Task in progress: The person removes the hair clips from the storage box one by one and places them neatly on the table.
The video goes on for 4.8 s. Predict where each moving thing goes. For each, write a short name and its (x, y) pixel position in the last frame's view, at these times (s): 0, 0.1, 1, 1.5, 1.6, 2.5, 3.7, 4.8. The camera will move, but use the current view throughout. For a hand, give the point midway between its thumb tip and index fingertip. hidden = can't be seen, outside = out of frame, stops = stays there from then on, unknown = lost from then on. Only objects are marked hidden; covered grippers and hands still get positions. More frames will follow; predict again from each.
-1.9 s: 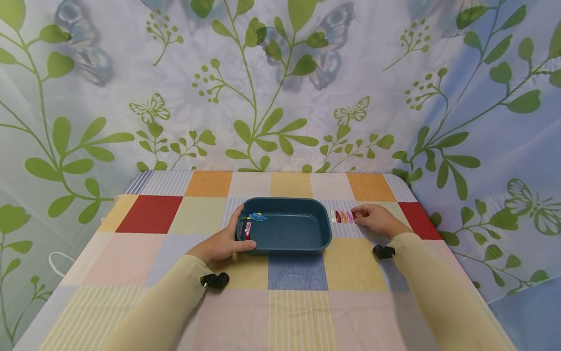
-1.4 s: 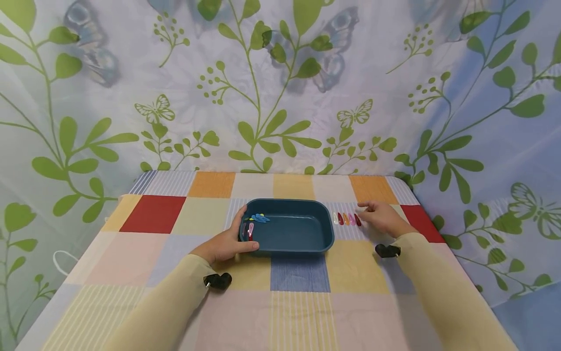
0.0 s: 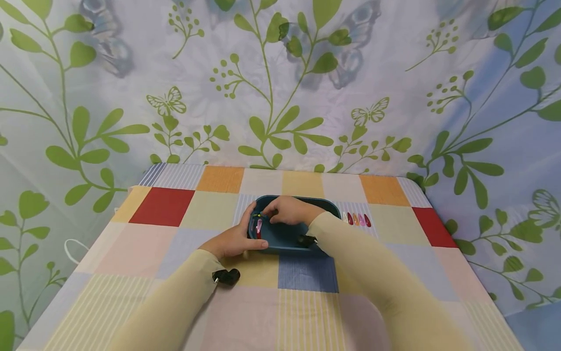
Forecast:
light pink hair clip: (259, 225) (259, 225) (259, 228) (262, 230) (262, 230) (266, 223) (307, 201) (373, 211)
right hand: (269, 219) (267, 221) (264, 224) (267, 227) (267, 228) (272, 225) (308, 200) (378, 212)

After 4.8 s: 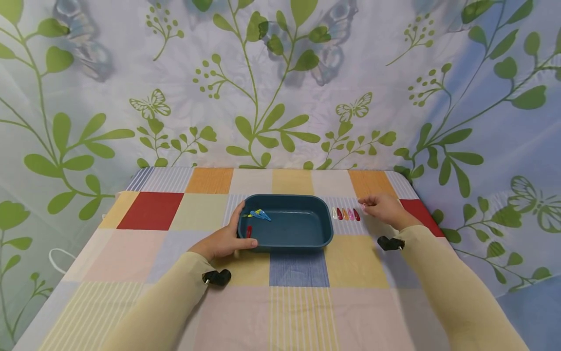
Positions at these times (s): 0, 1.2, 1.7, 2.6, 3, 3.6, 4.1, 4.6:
right hand: (365, 206) (365, 214) (364, 214) (365, 214) (366, 214) (365, 215) (359, 197) (313, 193)

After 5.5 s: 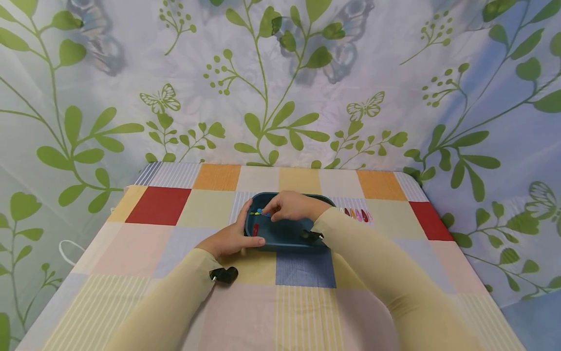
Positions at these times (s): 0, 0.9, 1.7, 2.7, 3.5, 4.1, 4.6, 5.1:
red hair clip: (255, 229) (255, 229) (262, 227) (262, 225) (266, 217) (302, 203) (332, 191) (371, 201)
right hand: (270, 218) (265, 231) (269, 229) (265, 229) (266, 217) (289, 201) (334, 190) (374, 200)

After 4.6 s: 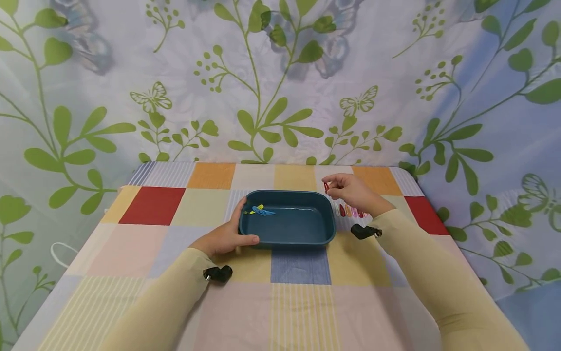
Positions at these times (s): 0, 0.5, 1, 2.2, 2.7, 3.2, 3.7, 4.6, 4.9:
red hair clip: (326, 187) (366, 197) (372, 207) (372, 211) stops
right hand: (328, 186) (369, 196) (375, 207) stops

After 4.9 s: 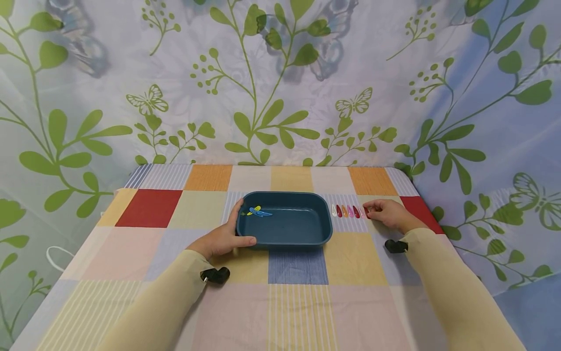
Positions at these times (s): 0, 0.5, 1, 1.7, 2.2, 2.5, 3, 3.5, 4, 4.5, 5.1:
right hand: (371, 211) (370, 203) (330, 190) (287, 198) (281, 200) (279, 201) (275, 205) (269, 210) (268, 215) (268, 218) (268, 220)

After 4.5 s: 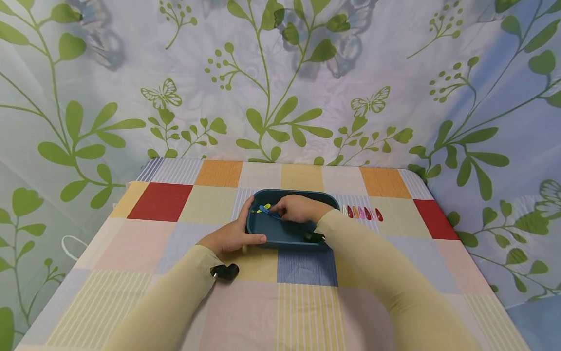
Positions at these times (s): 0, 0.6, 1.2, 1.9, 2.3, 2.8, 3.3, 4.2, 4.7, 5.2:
blue hair clip: (274, 214) (275, 215) (276, 213) (279, 212) (284, 209) (296, 196) (338, 187) (386, 206) (386, 211) (386, 212)
right hand: (278, 216) (279, 219) (277, 213) (281, 208) (285, 203) (300, 197) (341, 187) (391, 207) (391, 212) (390, 213)

